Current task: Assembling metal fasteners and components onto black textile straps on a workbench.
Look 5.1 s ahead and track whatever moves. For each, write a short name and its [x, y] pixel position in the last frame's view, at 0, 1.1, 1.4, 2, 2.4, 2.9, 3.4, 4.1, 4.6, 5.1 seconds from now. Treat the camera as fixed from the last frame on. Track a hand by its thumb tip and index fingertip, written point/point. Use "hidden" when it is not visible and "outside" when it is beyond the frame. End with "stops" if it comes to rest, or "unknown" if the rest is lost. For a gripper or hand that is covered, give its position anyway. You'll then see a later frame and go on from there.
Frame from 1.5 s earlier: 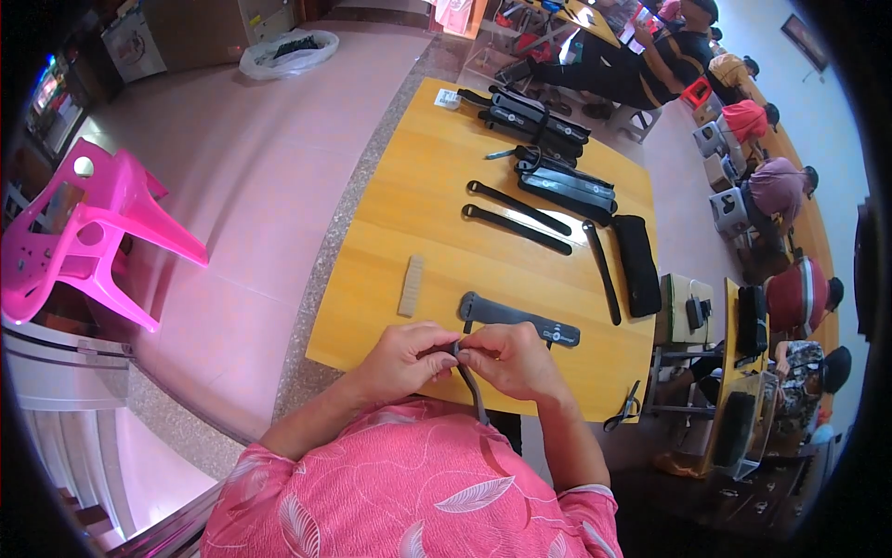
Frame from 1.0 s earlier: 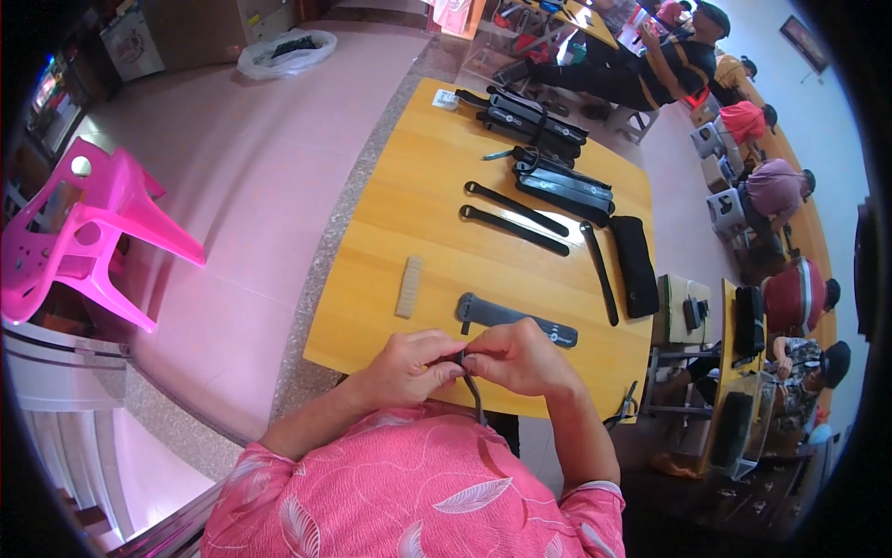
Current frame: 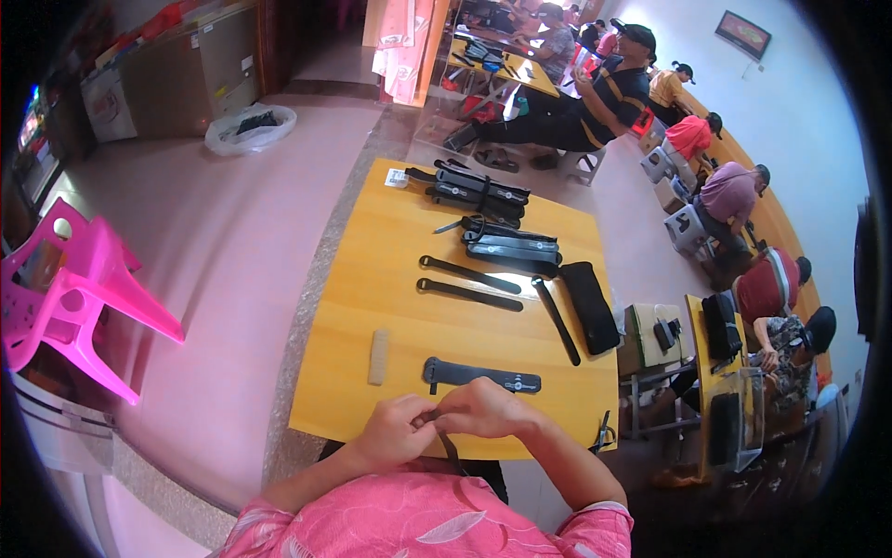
grey-black strap with white logo: [446, 441] [443, 443] [446, 443] [445, 445] [443, 447] [440, 450] [444, 454] [415, 423] [279, 339] [358, 404]
black strap with loop end: hidden hidden hidden hidden hidden hidden hidden hidden [629, 415] [577, 304]
left hand: [436, 427]/[438, 412] [427, 425]/[433, 412] [430, 428]/[433, 415] [434, 434]/[434, 420] [423, 420]/[417, 400] [419, 428]/[424, 414] [419, 416]/[418, 409] [418, 427]/[413, 427] [239, 348]/[241, 349] [288, 378]/[289, 365]
right hand: [444, 424]/[442, 419] [442, 420]/[440, 420] [443, 421]/[443, 418] [450, 427]/[450, 432] [430, 421]/[436, 422] [424, 423]/[433, 433] [431, 427]/[434, 436] [420, 435]/[439, 448] [663, 440]/[659, 438] [612, 323]/[599, 334]

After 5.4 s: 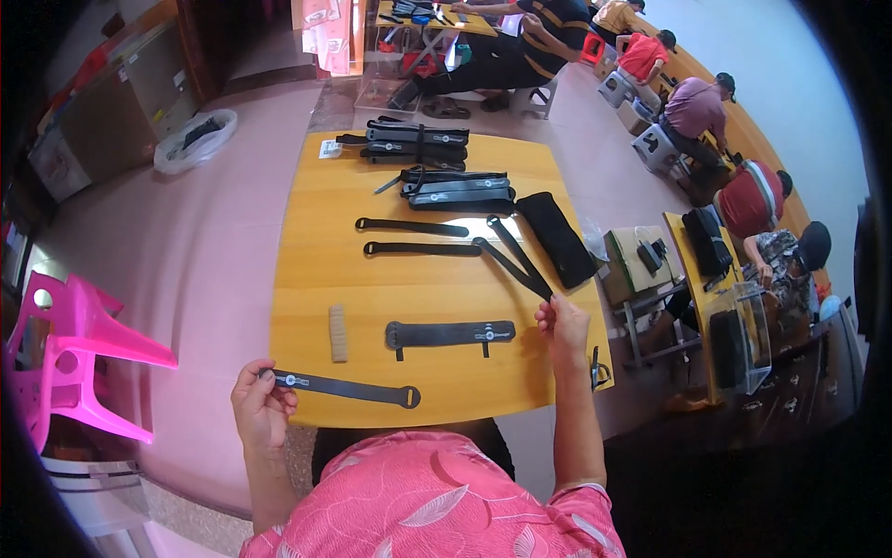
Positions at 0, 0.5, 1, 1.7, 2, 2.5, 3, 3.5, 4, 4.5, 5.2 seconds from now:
grey-black strap with white logo: [343, 389] [360, 399] [391, 389] [403, 407] [407, 410] [411, 409] [418, 405] [422, 406] [406, 425] [405, 402] [418, 411]
left hand: [268, 376]/[269, 365] [297, 389]/[299, 375] [375, 391]/[372, 373] [388, 397]/[386, 370] [395, 401]/[397, 374] [398, 400]/[400, 378] [414, 404]/[413, 386] [419, 408]/[417, 393] [397, 418]/[396, 418] [395, 404]/[412, 395] [405, 396]/[410, 378]
right hand: [558, 293]/[547, 306] [564, 321]/[568, 337] [397, 407]/[389, 386] [393, 383]/[388, 374] [407, 388]/[401, 380] [410, 389]/[405, 382] [423, 391]/[421, 386] [427, 395]/[428, 396] [410, 418]/[412, 416] [412, 402]/[417, 398] [413, 388]/[412, 384]

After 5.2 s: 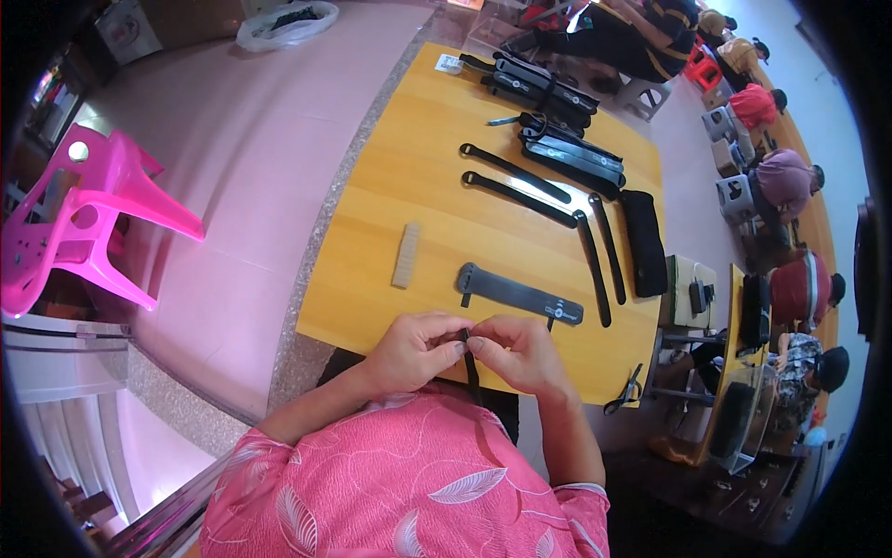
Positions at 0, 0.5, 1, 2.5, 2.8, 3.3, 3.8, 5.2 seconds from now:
grey-black strap with white logo: [471, 368] [466, 363] [467, 365] [522, 397] [524, 396] [495, 385] [472, 370] [508, 357]
left hand: [464, 348]/[476, 330] [458, 343]/[472, 327] [462, 338]/[472, 329] [524, 402]/[532, 394] [526, 412]/[538, 400] [484, 379]/[500, 373] [475, 358]/[469, 372] [449, 354]/[453, 352]
right hand: [476, 342]/[473, 337] [474, 335]/[470, 343] [476, 327]/[472, 341] [531, 391]/[525, 387] [529, 394]/[521, 396] [498, 382]/[494, 385] [479, 373]/[475, 375] [660, 365]/[655, 362]

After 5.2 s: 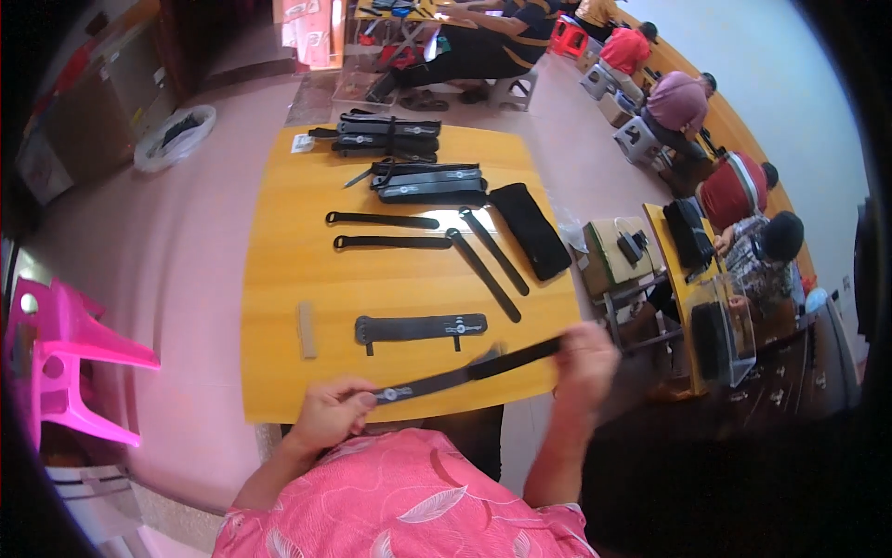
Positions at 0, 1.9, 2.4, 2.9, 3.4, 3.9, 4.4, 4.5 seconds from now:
grey-black strap with white logo: [425, 385] [334, 388] [382, 381] [405, 404] [416, 400] [419, 398] stops
black strap with loop end: [519, 357] [295, 208] stops
left hand: [371, 399]/[375, 396] [329, 391]/[339, 386] [371, 377]/[373, 363] [382, 386]/[387, 372] [404, 383]/[407, 371] [408, 379]/[410, 371] [413, 385]/[409, 380] [414, 387]/[409, 379]
right hand: [575, 340]/[570, 339] [338, 393]/[331, 375] [380, 394]/[378, 373] [401, 374]/[404, 371] [418, 375]/[416, 373] [420, 372]/[418, 371] [426, 375]/[420, 378] [426, 375]/[420, 378]

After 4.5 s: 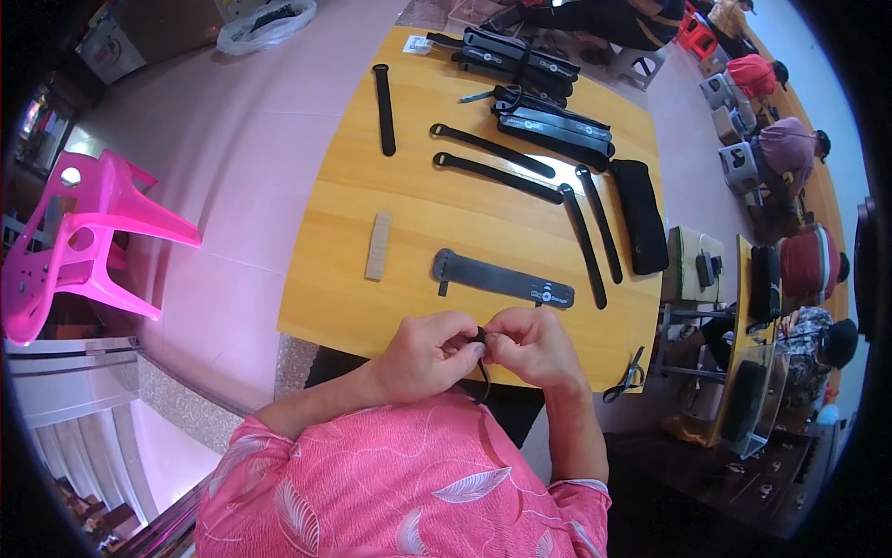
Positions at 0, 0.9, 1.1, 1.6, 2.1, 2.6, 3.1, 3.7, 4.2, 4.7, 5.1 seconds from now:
grey-black strap with white logo: [482, 368] [472, 352] [471, 354] [472, 371] [476, 358] [462, 375] [465, 361] [463, 381] [464, 387] [466, 394] [467, 399]
left hand: [477, 350]/[474, 340] [464, 348]/[472, 356] [461, 344]/[472, 349] [456, 348]/[457, 349] [468, 364]/[461, 363] [451, 372]/[440, 364] [458, 351]/[447, 357] [467, 364]/[450, 372] [464, 371]/[461, 375] [465, 360]/[455, 373] [449, 372]/[447, 380]
right hand: [494, 339]/[485, 340] [481, 356]/[482, 355] [479, 350]/[480, 351] [476, 351]/[473, 352] [483, 357]/[481, 362] [465, 366]/[464, 371] [475, 358]/[476, 364] [468, 370]/[472, 376] [456, 389]/[483, 384] [466, 385]/[477, 386] [491, 411]/[505, 415]

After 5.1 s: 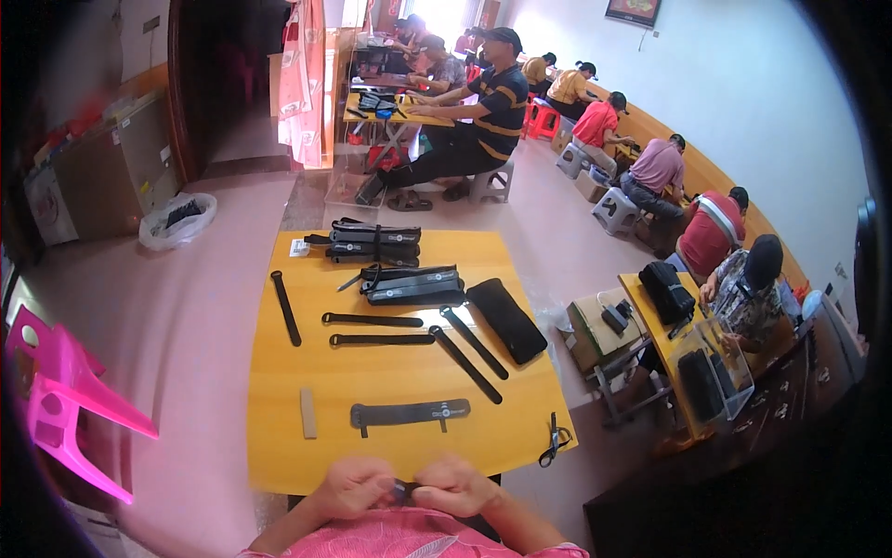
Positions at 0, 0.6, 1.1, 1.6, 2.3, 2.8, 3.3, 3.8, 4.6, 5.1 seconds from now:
grey-black strap with white logo: [400, 491] [377, 481] [371, 451] [396, 455] [264, 388] [275, 382] stops
grey-black strap with white logo: hidden hidden hidden [535, 378] [592, 378] [496, 388] [409, 462] [411, 441] [409, 422] [410, 422]
left hand: [380, 477]/[383, 485] [370, 482]/[378, 481] [368, 460]/[373, 468] [326, 479]/[324, 491] [249, 421]/[257, 429] [270, 425]/[262, 417] [355, 439]/[370, 437] [357, 445]/[356, 442] [355, 427]/[353, 424] [356, 428]/[353, 427]
right hand: [421, 494]/[438, 496] [378, 497]/[385, 478] [378, 458]/[376, 440] [585, 340]/[585, 336] [654, 359]/[643, 358] [550, 402]/[540, 396] [467, 477]/[449, 463] [475, 435]/[472, 430] [473, 415]/[472, 413] [473, 414]/[473, 413]

